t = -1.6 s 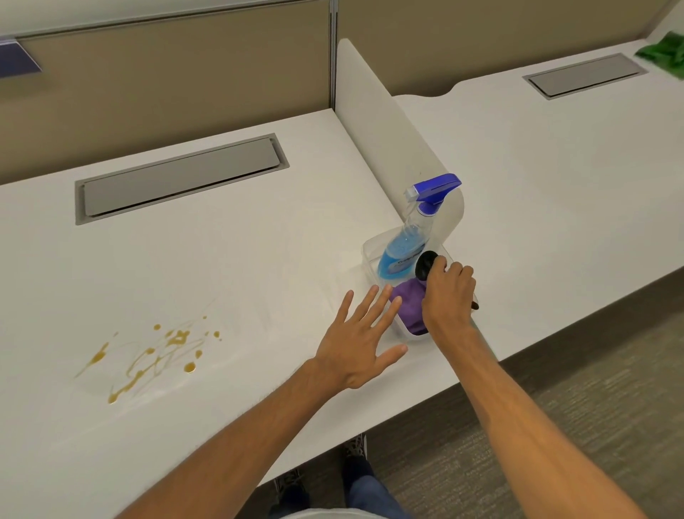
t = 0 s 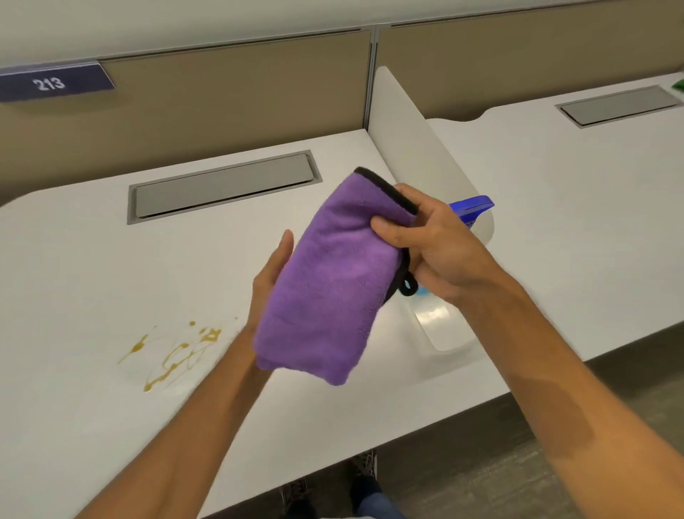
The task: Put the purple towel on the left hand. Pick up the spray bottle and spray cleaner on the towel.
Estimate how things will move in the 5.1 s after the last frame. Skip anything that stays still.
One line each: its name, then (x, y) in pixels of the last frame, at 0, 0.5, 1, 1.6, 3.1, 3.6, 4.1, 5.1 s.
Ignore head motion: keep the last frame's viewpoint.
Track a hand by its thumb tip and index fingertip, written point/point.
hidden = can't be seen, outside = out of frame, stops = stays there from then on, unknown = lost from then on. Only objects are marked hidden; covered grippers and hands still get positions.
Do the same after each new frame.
purple towel with black trim: (333, 278) (305, 283) (284, 286) (278, 315) (298, 304) (278, 307) (268, 302) (240, 333)
blue spray bottle: (462, 214) (462, 214) (462, 214) (462, 214) (456, 254) (383, 369) (373, 380) (359, 278)
right hand: (370, 222)/(367, 202) (282, 304)/(311, 224) (282, 337)/(267, 309) (271, 378)/(280, 324) (448, 200)/(448, 175) (321, 313)/(327, 308) (310, 331)/(313, 320) (347, 247)/(356, 232)

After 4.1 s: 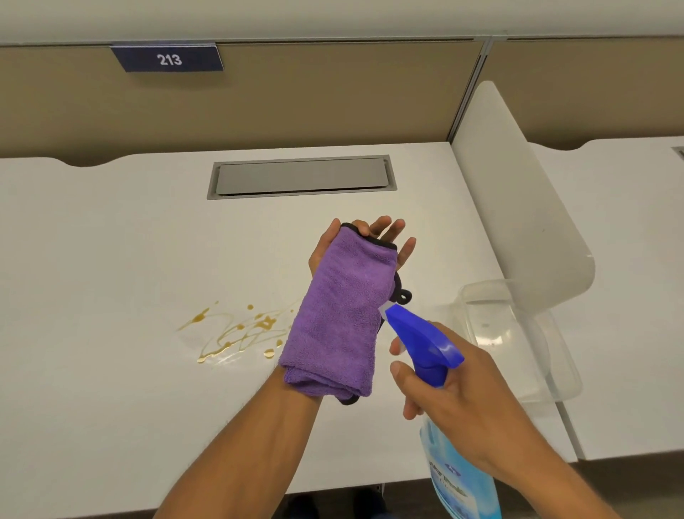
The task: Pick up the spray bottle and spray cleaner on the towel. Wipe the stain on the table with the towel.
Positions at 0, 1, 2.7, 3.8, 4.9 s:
purple towel with black trim: (342, 312) (313, 339) (293, 375) (316, 297) (295, 306)
blue spray bottle: (449, 428) (435, 305) (427, 308) stops
left hand: (351, 218)/(379, 230) (325, 238)/(344, 254) (268, 267)/(289, 266) (148, 343)/(142, 312) (151, 348)/(146, 317)
right hand: (392, 359)/(395, 348) (435, 273)/(444, 259) (298, 343)/(314, 287) (302, 304)/(306, 274) (277, 309)/(278, 283)

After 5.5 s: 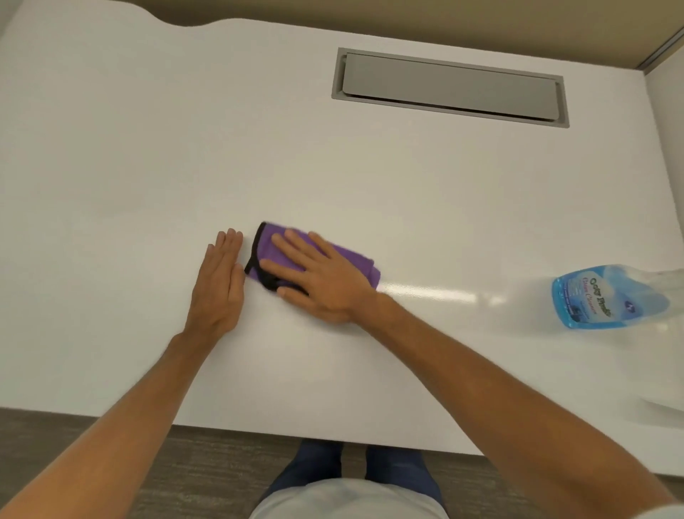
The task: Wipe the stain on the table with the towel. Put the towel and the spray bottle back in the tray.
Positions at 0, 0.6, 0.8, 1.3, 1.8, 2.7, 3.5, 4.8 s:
purple towel with black trim: (310, 260) (440, 252) (483, 289) (402, 289) (299, 308) (370, 247) (365, 321) outside
left hand: (234, 265)/(233, 235) (275, 274)/(265, 239) (275, 274)/(265, 240) (273, 272)/(265, 238) (229, 282)/(225, 248) (240, 281)/(225, 247) (345, 303)/(332, 257) (591, 362)/(577, 341)
right hand: (285, 290)/(271, 260) (415, 252)/(415, 223) (460, 278)/(473, 249) (373, 278)/(392, 248) (276, 338)/(266, 300) (338, 269)/(340, 229) (387, 323)/(403, 284) (669, 370)/outside

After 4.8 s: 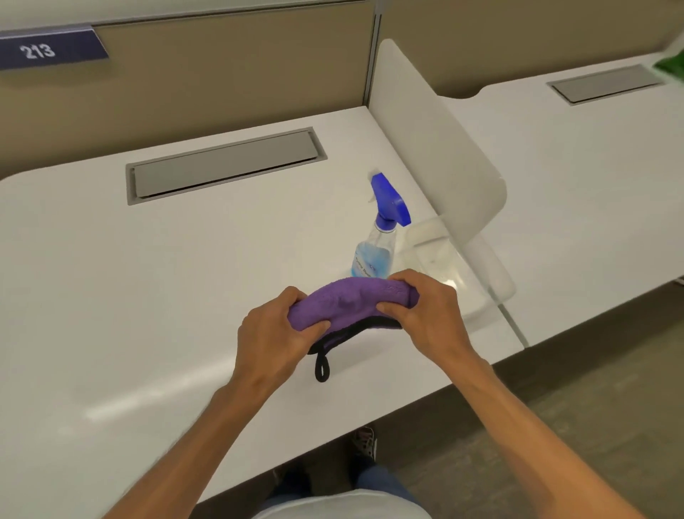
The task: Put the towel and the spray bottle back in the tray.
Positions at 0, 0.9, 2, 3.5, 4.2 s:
purple towel with black trim: (351, 306) (486, 272) (467, 288) (479, 283) (479, 283)
blue spray bottle: (379, 241) (379, 241) (379, 241) (494, 190) (464, 227)
left hand: (326, 321)/(308, 311) (477, 267)/(467, 256) (466, 273)/(455, 256) (390, 268)/(364, 226) (412, 257)/(387, 219)
right hand: (377, 301)/(387, 282) (498, 279)/(503, 245) (474, 285)/(479, 272) (487, 169)/(496, 167) (469, 227)/(462, 212)

